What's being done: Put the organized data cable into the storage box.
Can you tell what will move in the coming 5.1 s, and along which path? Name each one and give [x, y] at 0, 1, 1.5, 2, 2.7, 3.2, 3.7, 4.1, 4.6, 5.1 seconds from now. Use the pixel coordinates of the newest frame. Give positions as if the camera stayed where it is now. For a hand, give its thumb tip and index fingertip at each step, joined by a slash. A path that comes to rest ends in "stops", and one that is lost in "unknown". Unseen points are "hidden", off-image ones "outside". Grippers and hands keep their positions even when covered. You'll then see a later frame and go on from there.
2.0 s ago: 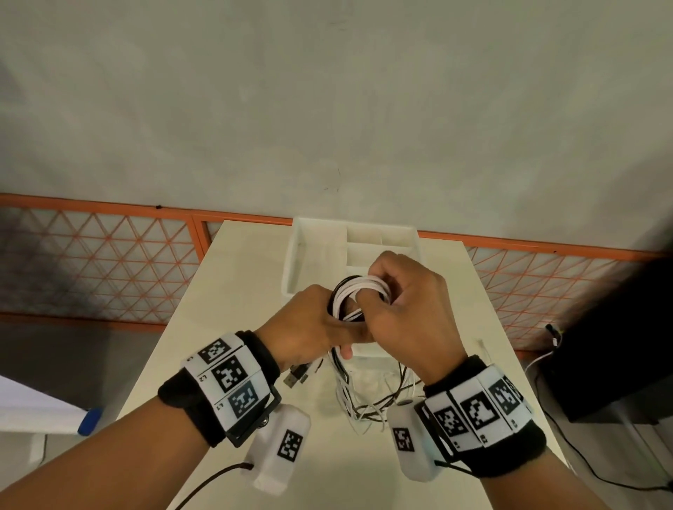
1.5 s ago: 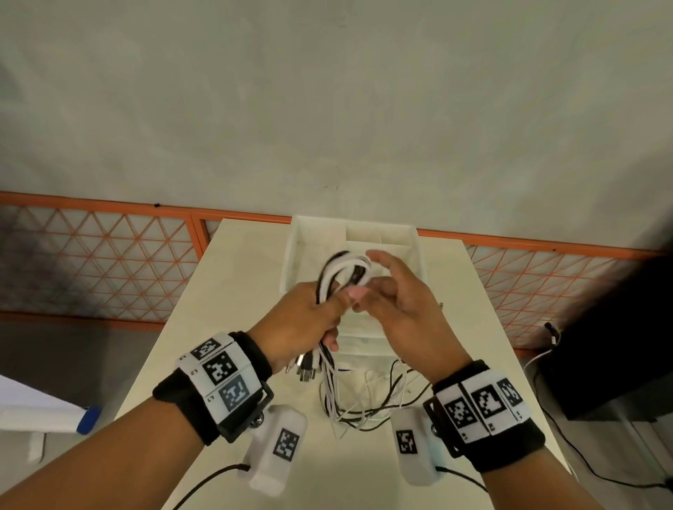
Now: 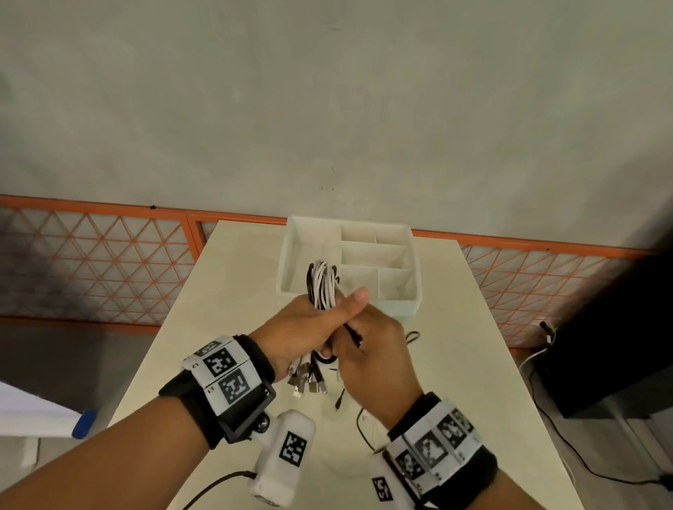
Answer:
bundle of black and white data cables: [320, 315] [312, 316] [299, 298] [279, 289] [271, 273] [290, 279] [343, 342] [333, 325] [322, 322] [310, 309]
left hand: [368, 290]/[353, 332] [339, 309]/[346, 312] [330, 279]/[334, 287] [310, 263]/[314, 280] [296, 239]/[301, 254] [319, 248]/[325, 277] [368, 366]/[354, 359] [344, 342]/[343, 348] [366, 288]/[368, 322] [349, 279]/[345, 310]
right hand: [339, 319]/[322, 325] [313, 341]/[339, 259] [334, 366]/[355, 380] [333, 348]/[329, 340] [357, 400]/[366, 369] [312, 354]/[327, 370] [375, 337]/[379, 347] [362, 321]/[374, 333] [338, 326]/[324, 310] [320, 335]/[306, 299]

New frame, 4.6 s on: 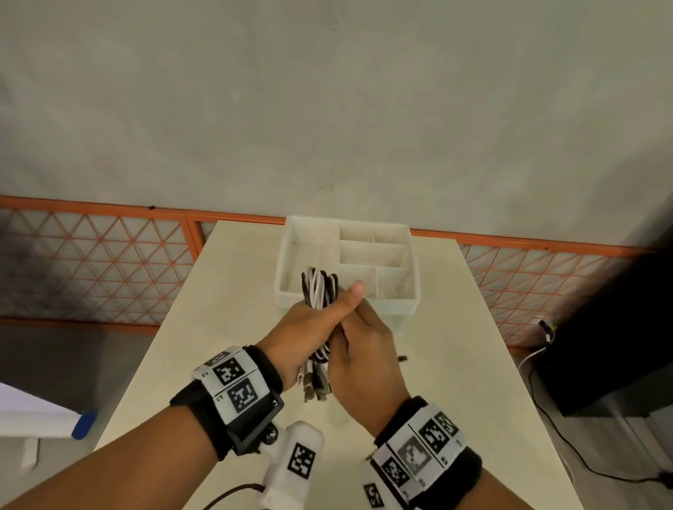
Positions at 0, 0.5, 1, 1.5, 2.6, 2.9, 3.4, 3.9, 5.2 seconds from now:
bundle of black and white data cables: [320, 321] [308, 308] [280, 291] [340, 339] [322, 320] [320, 321] [325, 330] [316, 314] [328, 332]
left hand: [363, 286]/[365, 321] [346, 278]/[343, 309] [313, 265]/[319, 286] [363, 357]/[368, 338] [359, 292]/[352, 321] [357, 292]/[351, 327] [360, 305]/[362, 322] [341, 311]/[350, 311] [328, 333]/[326, 317]
right hand: [336, 325]/[323, 309] [318, 334]/[304, 298] [339, 342]/[321, 331] [360, 343]/[353, 349] [348, 311]/[346, 335] [348, 316]/[335, 330] [337, 322]/[343, 326] [316, 340]/[337, 273] [318, 372]/[323, 304]

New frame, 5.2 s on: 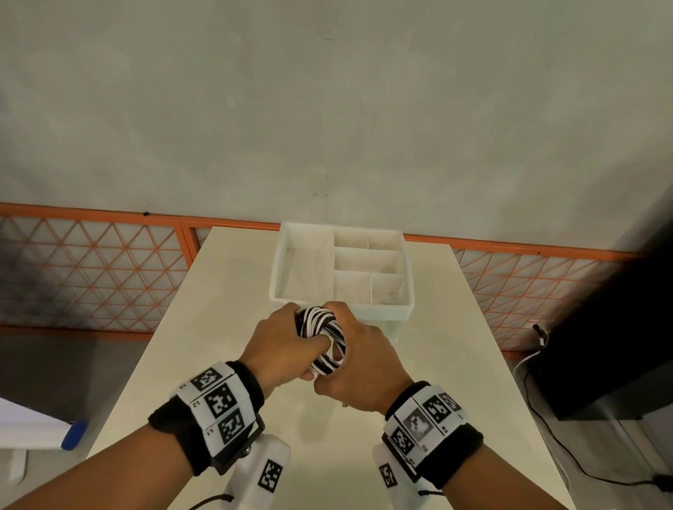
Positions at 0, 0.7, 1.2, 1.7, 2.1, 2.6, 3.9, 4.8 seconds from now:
bundle of black and white data cables: [323, 339] [317, 343] [317, 345] [359, 362] [361, 359] [363, 356] [323, 379] [335, 360]
clear plastic storage box drawer: hidden hidden hidden [333, 357] [333, 357] [332, 358] [328, 386] [335, 366]
left hand: [322, 340]/[321, 324] [314, 341]/[312, 331] [324, 344]/[320, 336] [325, 367]/[324, 367] [338, 343]/[338, 344] [325, 356]/[324, 352] [317, 385]/[321, 389] [335, 390]/[327, 356]
right hand: [313, 379]/[318, 311] [313, 381]/[316, 321] [307, 385]/[322, 304] [359, 392]/[362, 341] [359, 389]/[365, 338] [359, 390]/[365, 336] [325, 406]/[312, 347] [352, 394]/[345, 378]

